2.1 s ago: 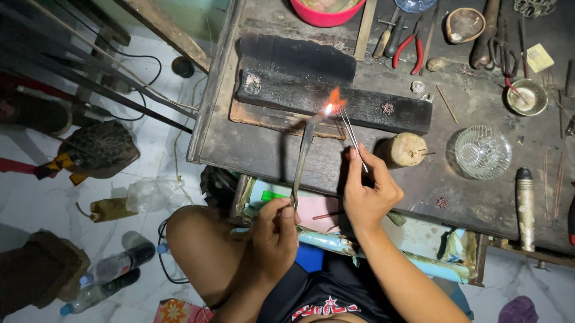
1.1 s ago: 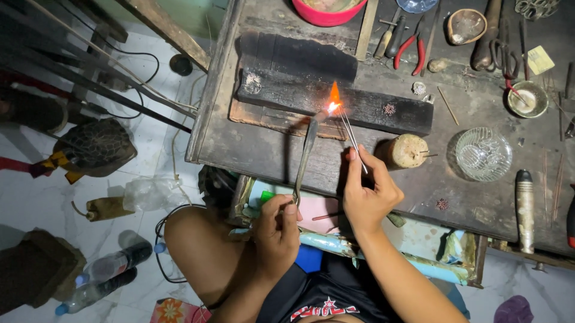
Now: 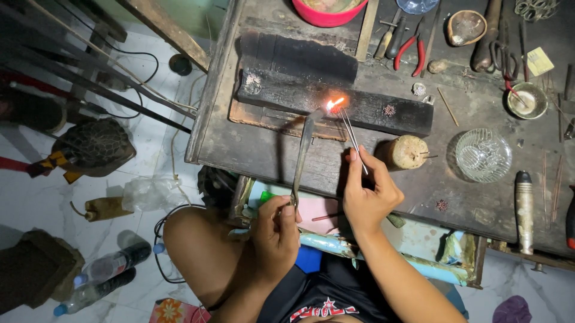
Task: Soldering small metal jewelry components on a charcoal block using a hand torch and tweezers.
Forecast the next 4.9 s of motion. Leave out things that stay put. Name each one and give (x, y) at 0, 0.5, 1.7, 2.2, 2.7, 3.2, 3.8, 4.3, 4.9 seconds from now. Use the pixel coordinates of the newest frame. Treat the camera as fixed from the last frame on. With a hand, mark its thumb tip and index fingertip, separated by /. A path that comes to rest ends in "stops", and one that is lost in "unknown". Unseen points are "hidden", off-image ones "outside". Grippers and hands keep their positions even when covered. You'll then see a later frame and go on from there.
metal hand torch: (300, 165) (304, 166) (303, 166) (303, 166) (304, 167) (242, 118) (185, 73) hidden hidden
steel tweezers: (353, 141) (354, 142) (353, 142) (353, 142) (356, 144) (387, 193) (447, 254) (434, 252) (356, 220)
left hand: (289, 212)/(289, 199) (290, 209)/(292, 197) (291, 208)/(292, 196) (291, 207)/(292, 196) (293, 204)/(293, 191) (182, 236)/(187, 221) (182, 57)/(186, 62) (143, 128)/(147, 117) (355, 231)/(365, 217)
right hand: (356, 154)/(362, 149) (357, 154)/(362, 149) (355, 155)/(361, 150) (356, 154)/(360, 150) (359, 158)/(363, 152) (392, 209)/(395, 204) (449, 271)/(452, 267) (435, 270)/(440, 273) (355, 266)/(362, 262)

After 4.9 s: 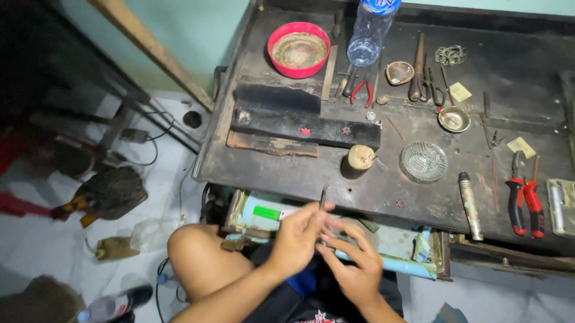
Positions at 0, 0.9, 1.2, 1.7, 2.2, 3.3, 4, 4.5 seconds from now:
steel tweezers: (323, 205) (272, 113) (274, 112) (278, 115) (279, 116) (277, 120) (276, 119) (268, 113)
left hand: (320, 210)/(330, 202) (263, 113)/(272, 114) (267, 113)/(274, 115) (270, 115)/(277, 118) (270, 116)/(278, 119) (271, 122)/(275, 123) (269, 121)/(272, 120) (256, 121)/(259, 118)
right hand: (326, 244)/(330, 239) (407, 231)/(397, 256) (407, 232)/(398, 259) (409, 233)/(400, 260) (410, 233)/(400, 258) (411, 234)/(402, 261) (412, 237)/(404, 258) (415, 235)/(410, 248)

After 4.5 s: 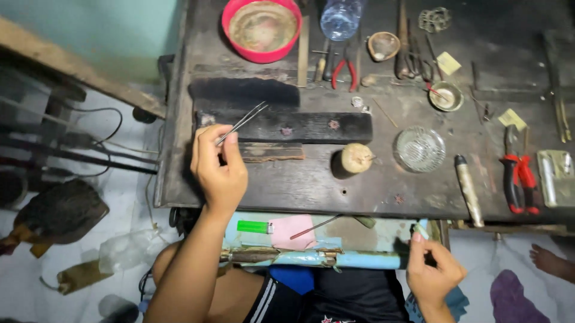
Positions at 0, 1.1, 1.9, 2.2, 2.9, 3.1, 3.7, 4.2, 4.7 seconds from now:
steel tweezers: (241, 123) (260, 218) (282, 208) (286, 208) (284, 208) (285, 209) (284, 207) (285, 208) (250, 184)
ribbed clear glass dish: (419, 149) (372, 220) (317, 196) (317, 195) (316, 196) (316, 196) (316, 196) (316, 197) (347, 215)
left hand: (227, 135)/(230, 131) (265, 215)/(257, 216) (282, 207)/(279, 209) (285, 208)/(283, 209) (285, 208)/(284, 209) (286, 207)/(283, 209) (285, 207)/(283, 209) (285, 207)/(284, 210) (257, 181)/(253, 184)
right hand: (421, 234)/(416, 247) (353, 245)/(395, 190) (303, 216)/(339, 182) (303, 215)/(339, 182) (302, 215)/(337, 183) (302, 215)/(336, 183) (302, 216)/(335, 184) (302, 216)/(335, 184) (333, 238)/(369, 199)

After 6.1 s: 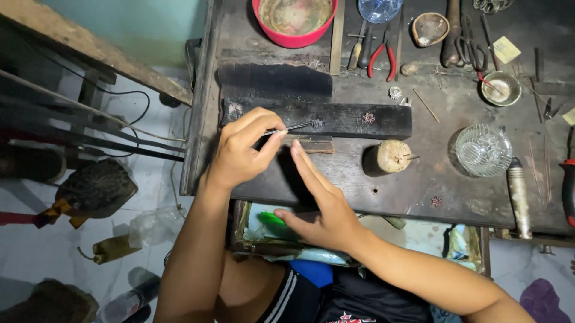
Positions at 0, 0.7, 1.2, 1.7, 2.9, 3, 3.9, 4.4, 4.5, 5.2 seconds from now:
steel tweezers: (286, 129) (290, 132) (290, 132) (290, 132) (290, 131) (290, 132) (290, 132) (290, 131) (289, 132) (304, 173)
left hand: (280, 128)/(280, 130) (285, 130)/(288, 128) (287, 130)/(290, 127) (287, 130)/(291, 127) (287, 129)/(290, 127) (287, 129)/(290, 127) (286, 130)/(290, 127) (285, 131)/(289, 128) (284, 132)/(287, 131) (289, 191)/(289, 190)
right hand: (277, 213)/(294, 152) (269, 204)/(287, 142) (270, 203)/(288, 142) (270, 202)/(288, 142) (270, 202)/(287, 143) (270, 202)/(287, 143) (270, 201)/(287, 142) (271, 199)/(286, 143) (272, 197)/(286, 148) (268, 236)/(293, 244)

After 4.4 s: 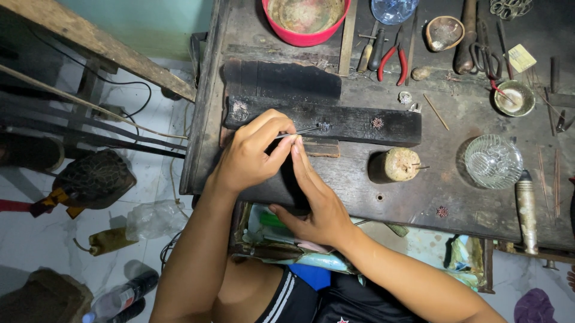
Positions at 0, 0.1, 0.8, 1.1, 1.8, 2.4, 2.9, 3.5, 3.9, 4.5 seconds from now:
metal hand torch: hidden hidden hidden hidden (100, 173) (166, 279) (346, 219) (380, 230) (365, 234) (346, 213)
steel tweezers: (295, 133) (294, 134) (308, 177) (303, 176) stops
green lighter: (271, 219) (271, 219) (271, 219) (271, 219) (271, 219) (271, 219) (283, 219) (326, 201) (348, 179) (310, 210)
left hand: (292, 134)/(296, 132) (290, 136)/(294, 135) (295, 199)/(295, 197) (103, 134)/(112, 121) (113, 175)/(117, 172) (249, 313)/(260, 305) (284, 237)/(288, 223) (330, 185)/(340, 217) (342, 170)/(364, 195) (325, 216)/(310, 231)
right hand: (273, 204)/(293, 147) (275, 202)/(292, 152) (270, 243)/(295, 252) (264, 251)/(301, 258) (286, 319)/(276, 307) outside/(267, 317) (349, 286)/(331, 267) (365, 293)/(391, 259) (351, 299)/(377, 264) (329, 286)/(356, 241)

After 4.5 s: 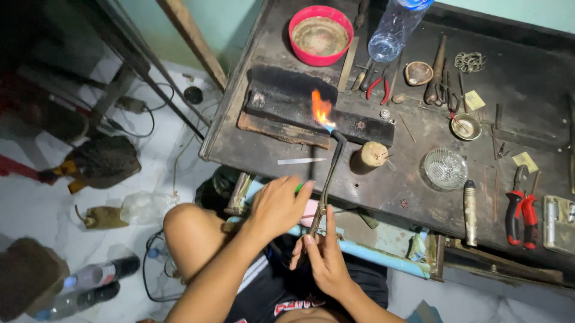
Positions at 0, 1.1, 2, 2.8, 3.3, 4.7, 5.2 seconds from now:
metal hand torch: (327, 184) (289, 172) (293, 171) (294, 167) stops
steel tweezers: (301, 161) (316, 174) (345, 155) (341, 148) (340, 149) stops
green lighter: (299, 188) (275, 188) stops
left hand: (311, 182)/(298, 198) (282, 205)/(282, 198) (285, 203)/(286, 194) (286, 200)/(288, 192) stops
right hand: (306, 240)/(331, 206) (300, 189)/(300, 187) (355, 172)/(355, 166) (344, 157)/(347, 155) (344, 157)/(343, 160) stops

